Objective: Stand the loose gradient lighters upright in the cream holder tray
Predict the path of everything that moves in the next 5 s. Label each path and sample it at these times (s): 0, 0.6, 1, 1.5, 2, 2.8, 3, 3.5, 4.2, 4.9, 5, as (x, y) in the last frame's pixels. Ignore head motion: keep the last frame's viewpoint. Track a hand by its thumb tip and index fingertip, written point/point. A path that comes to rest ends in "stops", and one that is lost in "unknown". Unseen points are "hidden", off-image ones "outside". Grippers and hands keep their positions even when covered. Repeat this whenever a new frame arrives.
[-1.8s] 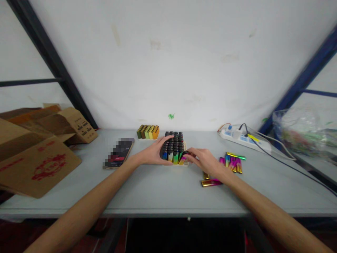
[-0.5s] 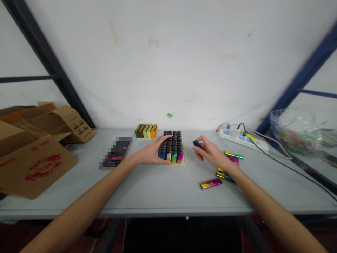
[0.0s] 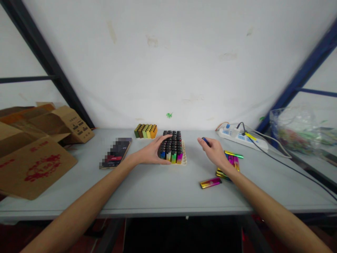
blue-gold gradient lighter: (206, 142) (201, 138) (191, 137) (184, 136) stops
pink-gold gradient lighter: hidden hidden hidden hidden (220, 163) (210, 155) (204, 147) (196, 136) (202, 141) (190, 141) (189, 142)
pink-gold gradient lighter: hidden hidden hidden hidden (230, 164) (216, 162) (212, 161) (207, 164) stops
right hand: (198, 139)/(206, 149) (197, 139)/(196, 142) (189, 135)/(191, 139) (183, 139)/(183, 138) (199, 140)/(197, 137) (208, 157)/(213, 159) (201, 148)/(205, 151) (192, 137)/(193, 140) (194, 139)/(200, 146) (190, 138)/(191, 143) (189, 140)/(189, 143)

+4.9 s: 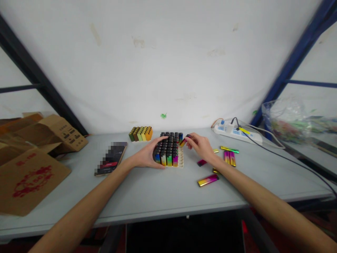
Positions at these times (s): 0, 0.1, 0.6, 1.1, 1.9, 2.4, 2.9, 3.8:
pink-gold gradient lighter: (203, 162) (203, 162) (203, 162) (203, 162) (203, 161) (197, 147) (195, 143) (199, 139)
left hand: (165, 168)/(168, 138) (165, 169)/(168, 138) (165, 169)/(168, 138) (167, 169)/(169, 139) (169, 166)/(169, 137) (170, 168)/(163, 130) (168, 167)/(163, 131) (167, 167)/(166, 135)
right hand: (185, 138)/(186, 142) (184, 140)/(185, 142) (181, 140)/(183, 143) (181, 140)/(183, 139) (204, 162)/(201, 157) (196, 152)/(197, 149) (193, 147)/(194, 143) (191, 138)/(199, 145)

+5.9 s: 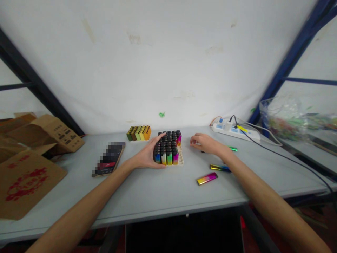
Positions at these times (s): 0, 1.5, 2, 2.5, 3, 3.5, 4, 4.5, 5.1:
blue-gold gradient lighter: hidden (199, 137) (187, 142) (182, 142) stops
pink-gold gradient lighter: (207, 179) (207, 179) (207, 179) (207, 179) (207, 179) (208, 179) (193, 149) (192, 141) (195, 140)
right hand: (190, 145)/(191, 145) (193, 135)/(199, 143) (184, 141)/(185, 142) (182, 141)/(181, 143) (180, 142)/(181, 142) (202, 178)/(199, 168) (189, 153)/(190, 152) (188, 136)/(190, 144) (192, 134)/(198, 144)

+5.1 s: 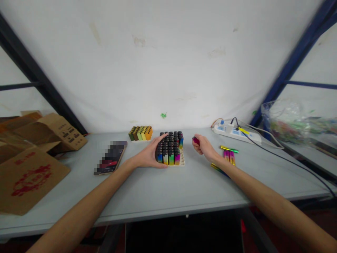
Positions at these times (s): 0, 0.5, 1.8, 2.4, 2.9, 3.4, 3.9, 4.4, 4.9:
pink-gold gradient lighter: (196, 141) (192, 140) (183, 144) stops
green-gold gradient lighter: (229, 149) (229, 149) (229, 149) (229, 149) (229, 149) (224, 148) (201, 143) (196, 142) (197, 136)
blue-gold gradient lighter: (220, 170) (220, 170) (220, 170) (220, 170) (220, 170) (220, 170) (202, 156) (198, 154) (198, 154)
pink-gold gradient lighter: (226, 155) (226, 155) (226, 155) (226, 155) (226, 155) (226, 154) (212, 153) (203, 152) (203, 152)
pink-gold gradient lighter: (232, 158) (232, 158) (232, 158) (232, 158) (232, 158) (231, 157) (220, 155) (211, 153) (211, 153)
right hand: (193, 134)/(199, 145) (191, 133)/(188, 143) (183, 143)/(184, 146) (183, 143)/(185, 144) (216, 123)/(217, 137) (220, 161)/(218, 144) (202, 159)/(196, 149) (195, 145)/(191, 141) (196, 138)/(195, 136)

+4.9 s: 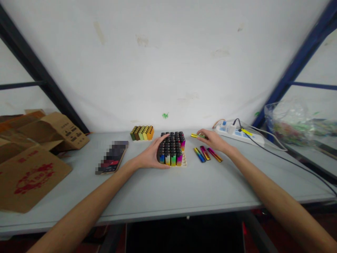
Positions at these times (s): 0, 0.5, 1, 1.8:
green-gold gradient lighter: (199, 136) (198, 137) (202, 137) (193, 144)
right hand: (198, 138)/(197, 137) (195, 135)/(195, 140) (195, 135)/(203, 144) (190, 141)/(193, 145)

